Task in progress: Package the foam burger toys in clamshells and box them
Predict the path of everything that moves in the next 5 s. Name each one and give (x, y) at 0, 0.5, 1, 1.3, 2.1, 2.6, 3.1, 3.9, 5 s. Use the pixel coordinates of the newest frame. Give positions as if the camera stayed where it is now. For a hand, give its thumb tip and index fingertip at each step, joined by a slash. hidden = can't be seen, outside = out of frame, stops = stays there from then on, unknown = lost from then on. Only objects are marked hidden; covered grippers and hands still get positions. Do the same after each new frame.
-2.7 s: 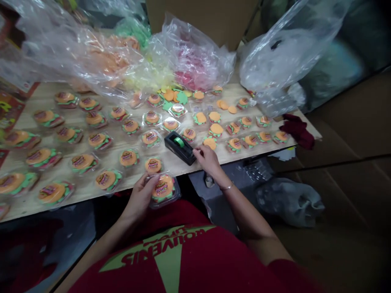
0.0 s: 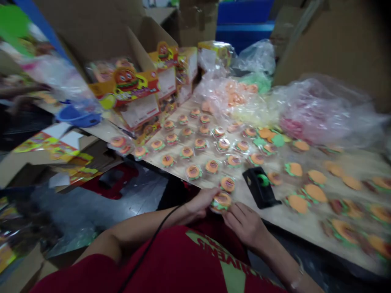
foam burger in clear clamshell: (222, 200) (207, 196) (161, 194) (141, 177) (162, 181) (223, 191) (228, 192) (233, 189) (195, 184)
right hand: (226, 215)/(222, 217) (209, 216)/(202, 211) (165, 210)/(157, 210) (151, 175)/(145, 176) (172, 187)/(165, 186) (285, 200)/(282, 198) (285, 204)/(281, 209) (244, 201)/(241, 210) (204, 188)/(207, 201)

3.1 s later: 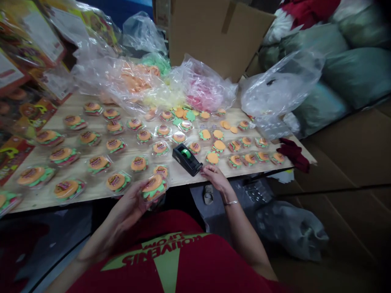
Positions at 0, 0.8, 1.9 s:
foam burger in clear clamshell: (154, 187) (150, 183) (108, 204)
left hand: (150, 183)/(156, 179) (150, 180)/(145, 178) (105, 201)/(98, 199)
right hand: (203, 168)/(203, 172) (164, 188)/(167, 196) (122, 200)/(135, 210)

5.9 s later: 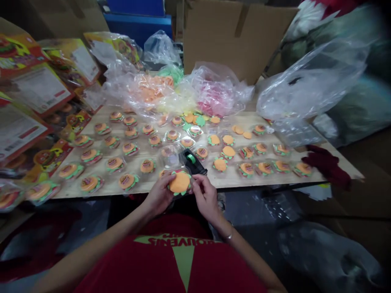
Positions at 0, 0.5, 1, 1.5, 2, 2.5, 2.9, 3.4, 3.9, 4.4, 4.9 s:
foam burger in clear clamshell: (180, 183) (166, 188) (166, 199) (162, 220) (163, 218) (163, 216) (164, 213) (163, 214) (162, 218) (156, 212) (155, 217)
left hand: (180, 176)/(180, 172) (167, 181)/(167, 177) (169, 195)/(169, 186) (148, 232)/(163, 198) (154, 220)/(163, 206) (156, 210)/(167, 204) (159, 204)/(166, 198) (157, 205)/(165, 199) (158, 207)/(166, 204) (156, 196)/(163, 196) (161, 198)/(156, 203)
right hand: (194, 183)/(191, 178) (179, 195)/(174, 184) (181, 181)/(179, 173) (178, 224)/(176, 206) (175, 229)/(170, 208) (175, 211)/(169, 208) (174, 203)/(170, 196) (173, 205)/(170, 201) (171, 206)/(172, 209) (168, 200)/(170, 203) (162, 202)/(165, 204)

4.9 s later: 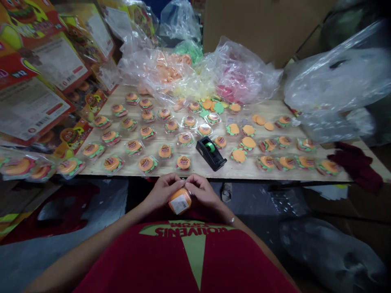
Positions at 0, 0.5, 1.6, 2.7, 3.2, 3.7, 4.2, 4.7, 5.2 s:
foam burger in clear clamshell: (180, 200) (178, 201) (187, 203) (191, 208) (192, 213) (194, 206) (193, 208) (191, 188) (188, 177)
left hand: (186, 183)/(180, 187) (175, 189)/(177, 188) (183, 197)/(189, 193) (185, 199)/(185, 200) (186, 201)/(183, 204) (188, 196)/(186, 200) (188, 196)/(186, 200) (183, 181)/(184, 179) (189, 173)/(189, 164)
right hand: (185, 187)/(187, 189) (187, 190)/(186, 192) (194, 191)/(191, 192) (187, 195)/(188, 199) (188, 200)/(188, 202) (189, 194)/(189, 197) (188, 194)/(190, 198) (200, 184)/(195, 186) (200, 174)/(198, 174)

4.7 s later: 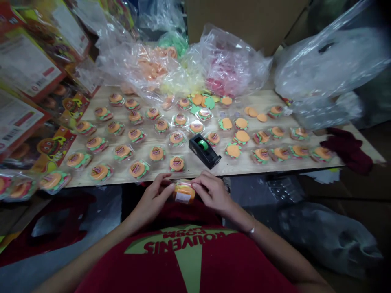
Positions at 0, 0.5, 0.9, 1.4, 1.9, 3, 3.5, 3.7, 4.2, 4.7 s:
foam burger in clear clamshell: (184, 192) (180, 180) (173, 177) (179, 179) (184, 174) (197, 161) (253, 111) (257, 114) stops
left hand: (175, 185)/(177, 182) (180, 177)/(181, 166) (176, 172)/(173, 165) (184, 173)/(180, 167) (189, 170)/(184, 164) (202, 153)/(194, 150) (190, 142)/(186, 137) (175, 141)/(170, 139) (217, 117)/(215, 120) (227, 113)/(225, 116)
right hand: (193, 186)/(189, 189) (193, 175)/(191, 176) (220, 155)/(218, 155) (221, 161)/(221, 166) (209, 179)/(210, 185) (215, 158)/(209, 155) (263, 108)/(260, 116) (266, 105)/(265, 109) (232, 113)/(232, 112) (231, 111)/(228, 109)

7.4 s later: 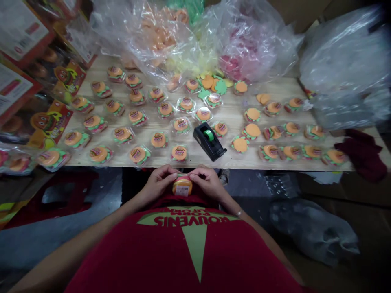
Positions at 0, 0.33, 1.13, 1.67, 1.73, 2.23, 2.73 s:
foam burger in clear clamshell: (182, 186) (181, 179) (179, 193) (184, 196) (185, 198) (181, 186) (190, 192)
left hand: (179, 176)/(177, 178) (186, 168)/(181, 170) (176, 183)/(174, 181) (180, 187)/(180, 187) (180, 188)/(179, 189) (184, 172)/(183, 174) (185, 182)/(185, 184)
right hand: (191, 176)/(188, 178) (185, 170)/(186, 174) (188, 181)/(186, 183) (187, 182)/(187, 186) (185, 184)/(186, 188) (192, 173)/(191, 178) (195, 177)/(194, 180)

